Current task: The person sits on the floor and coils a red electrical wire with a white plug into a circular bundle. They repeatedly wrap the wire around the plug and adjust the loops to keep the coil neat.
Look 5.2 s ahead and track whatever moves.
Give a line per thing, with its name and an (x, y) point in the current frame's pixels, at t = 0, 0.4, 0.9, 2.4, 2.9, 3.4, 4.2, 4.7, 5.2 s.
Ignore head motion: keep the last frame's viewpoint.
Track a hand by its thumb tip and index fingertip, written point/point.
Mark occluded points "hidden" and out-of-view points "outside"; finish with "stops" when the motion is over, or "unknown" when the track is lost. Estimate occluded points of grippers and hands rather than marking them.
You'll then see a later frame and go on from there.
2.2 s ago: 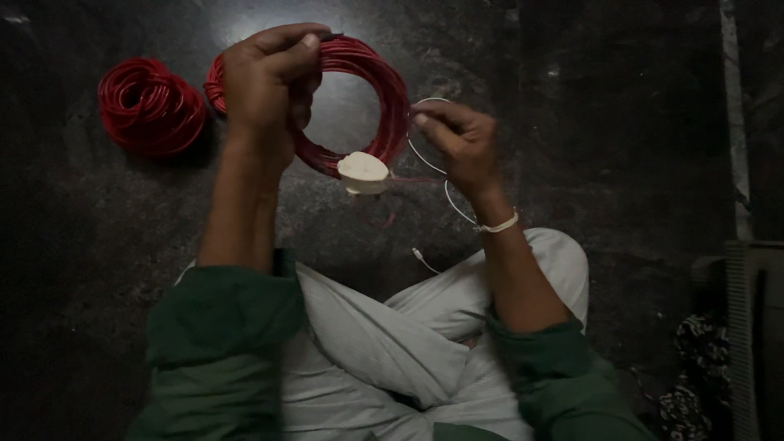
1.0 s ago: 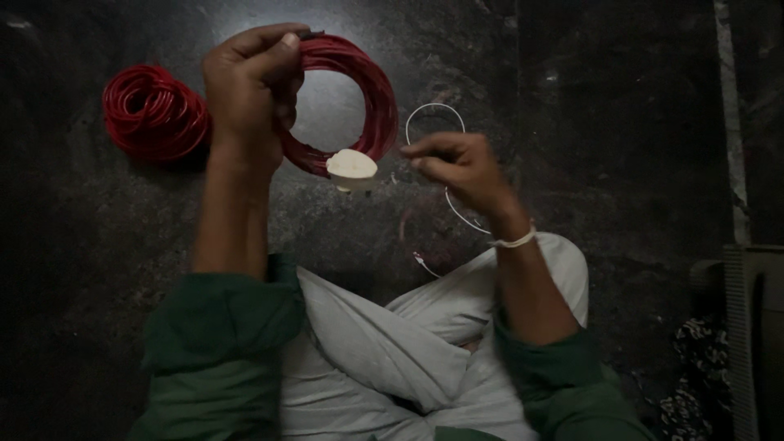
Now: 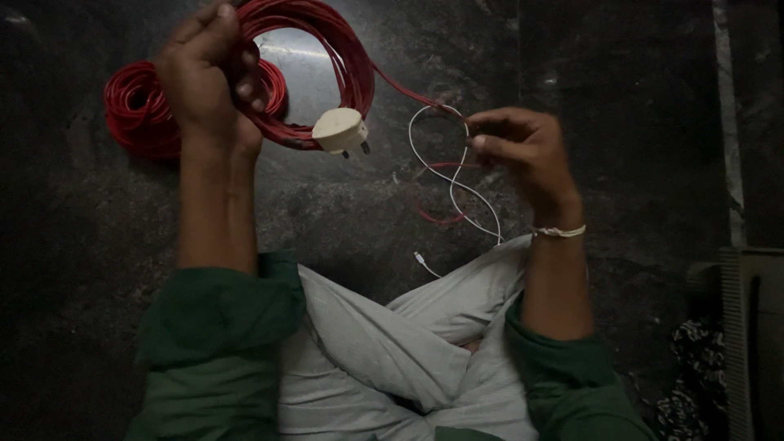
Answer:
red wire coil with white plug: (304, 74) (297, 74) (304, 80) (382, 139) (374, 135) (374, 126) (384, 134) (393, 148) (392, 157)
left hand: (222, 13)/(238, 6) (210, 9)/(230, 14) (225, 10)/(241, 5) (363, 74)/(375, 66) (356, 70)/(368, 60) (346, 57)/(359, 50) (358, 71)/(371, 55) (394, 106)/(381, 78) (393, 108)/(393, 89)
right hand: (477, 143)/(472, 123) (489, 136)/(487, 116) (480, 129)/(478, 117) (442, 127)/(426, 114) (455, 119)/(443, 117) (444, 125)/(441, 86) (417, 133)/(417, 94) (427, 136)/(415, 111) (418, 140)/(404, 115)

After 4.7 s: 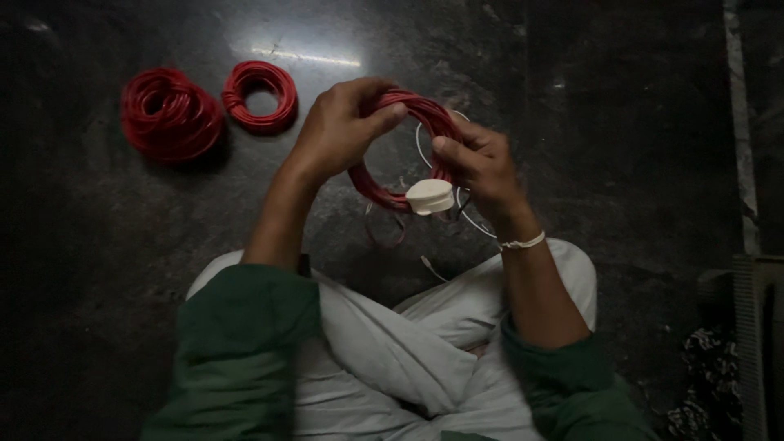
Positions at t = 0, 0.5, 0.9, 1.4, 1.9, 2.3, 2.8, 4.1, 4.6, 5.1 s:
red wire coil with white plug: (404, 151) (403, 160) (401, 168) (400, 170) (397, 168) (396, 169) (390, 166) (351, 141) (349, 144) (340, 115)
left hand: (406, 110)/(394, 82) (405, 112)/(405, 93) (403, 121)/(398, 127) (405, 121)/(405, 123) (404, 110)/(399, 119) (408, 116)/(399, 133) (405, 112)/(401, 118) (351, 78)/(356, 81) (360, 91)/(360, 91) (325, 53)/(327, 55)
right hand: (438, 141)/(426, 115) (429, 144)/(416, 119) (425, 148)/(414, 122) (422, 152)/(414, 124) (419, 150)/(410, 123) (419, 151)/(412, 124) (418, 153)/(410, 123) (433, 167)/(423, 157) (504, 122)/(503, 112) (482, 136)/(476, 121)

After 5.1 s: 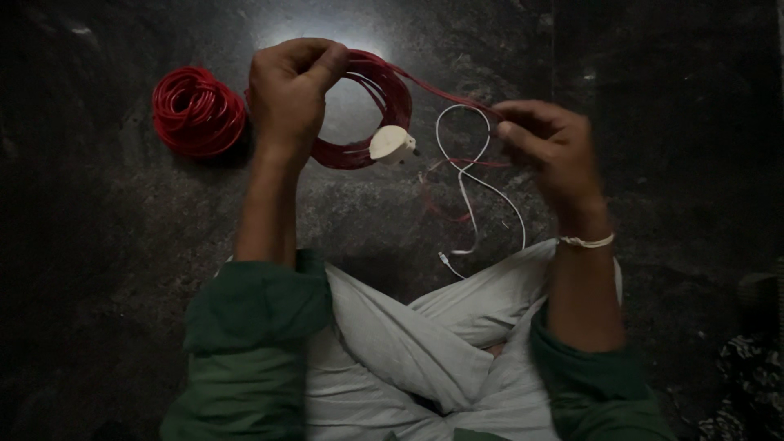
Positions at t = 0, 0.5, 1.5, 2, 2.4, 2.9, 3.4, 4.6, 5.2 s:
red wire coil with white plug: (355, 110) (371, 112) (380, 115) (392, 112) (392, 106) (401, 108) (412, 116) (404, 160) (404, 167)
left hand: (339, 47)/(342, 50) (353, 50)/(354, 50) (364, 50)/(367, 49) (348, 43)/(361, 59) (340, 37)/(353, 67) (346, 41)/(352, 85) (350, 59)/(364, 88) (413, 115)/(417, 96) (403, 115)/(410, 119)
right hand: (501, 127)/(494, 112) (493, 123)/(476, 121) (488, 153)/(478, 142) (458, 151)/(454, 141) (456, 133)/(450, 123) (467, 132)/(460, 84) (431, 138)/(464, 81) (444, 157)/(440, 111) (441, 160)/(435, 118)

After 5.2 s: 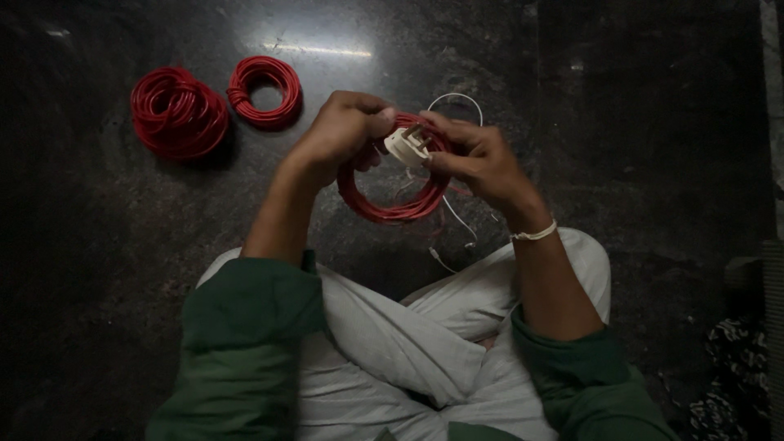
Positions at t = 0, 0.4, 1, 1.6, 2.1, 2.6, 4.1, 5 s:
red wire coil with white plug: (393, 167) (389, 150) (360, 142) (361, 137) (351, 124) (340, 109) (354, 124) (375, 119)
left hand: (391, 115)/(398, 119) (373, 98)/(389, 102) (352, 95)/(363, 88) (341, 86)/(356, 82) (321, 69)/(336, 67) (305, 53)/(319, 51) (331, 69)/(345, 66) (337, 64)/(350, 62)
right hand: (430, 159)/(423, 117) (438, 151)/(430, 110) (439, 155)/(431, 144) (426, 167)/(424, 164) (504, 121)/(505, 126) (480, 132)/(479, 126) (431, 152)/(424, 142) (408, 152)/(431, 88)

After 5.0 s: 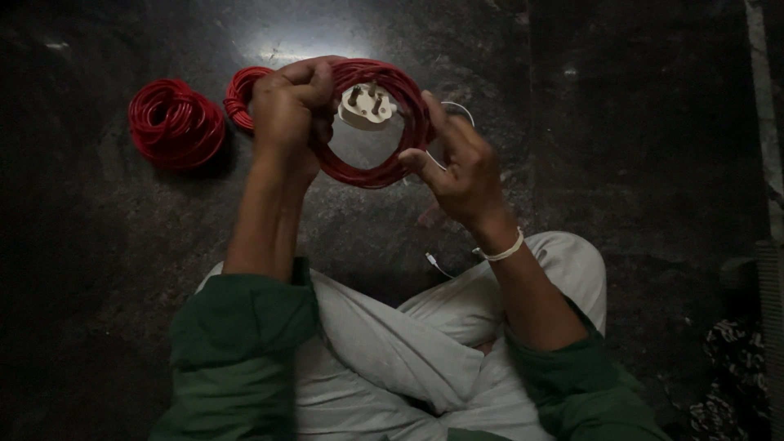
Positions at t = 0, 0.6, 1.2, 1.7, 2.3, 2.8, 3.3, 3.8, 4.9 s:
red wire coil with white plug: (371, 123) (391, 128) (389, 159) (392, 171) (375, 144) (359, 137) (340, 124) (345, 127) (371, 140)
left hand: (332, 68)/(345, 66) (359, 69)/(378, 86) (370, 85)/(386, 129) (396, 108)/(391, 146) (357, 75)/(361, 103) (350, 74)/(354, 104) (316, 59)/(321, 94) (324, 60)/(324, 91) (360, 79)/(355, 107)
right hand: (404, 155)/(426, 91) (434, 132)/(435, 93) (430, 147)/(423, 114) (427, 151)/(417, 126) (450, 138)/(436, 113) (455, 154)/(429, 137) (482, 130)/(469, 121) (446, 151)/(439, 131) (453, 137)/(446, 128)

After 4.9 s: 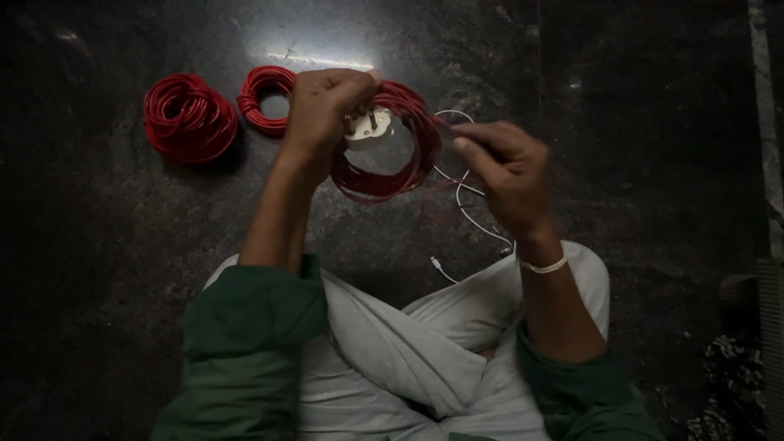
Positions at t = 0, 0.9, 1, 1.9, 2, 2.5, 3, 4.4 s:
red wire coil with white plug: (383, 141) (394, 132) (396, 133) (405, 144) (404, 151) (404, 165) (379, 139) (346, 99)
left hand: (375, 80)/(369, 108) (364, 68)/(354, 99) (366, 68)/(357, 98) (379, 78)/(388, 114) (391, 84)/(398, 119) (397, 118)/(410, 114) (364, 89)/(376, 83) (317, 53)/(322, 41)
right hand: (465, 141)/(458, 132) (446, 148)/(458, 99) (435, 162)/(468, 87) (447, 141)/(448, 102) (447, 143)/(446, 105) (438, 155)/(434, 120) (479, 142)/(468, 124) (454, 170)/(446, 163)

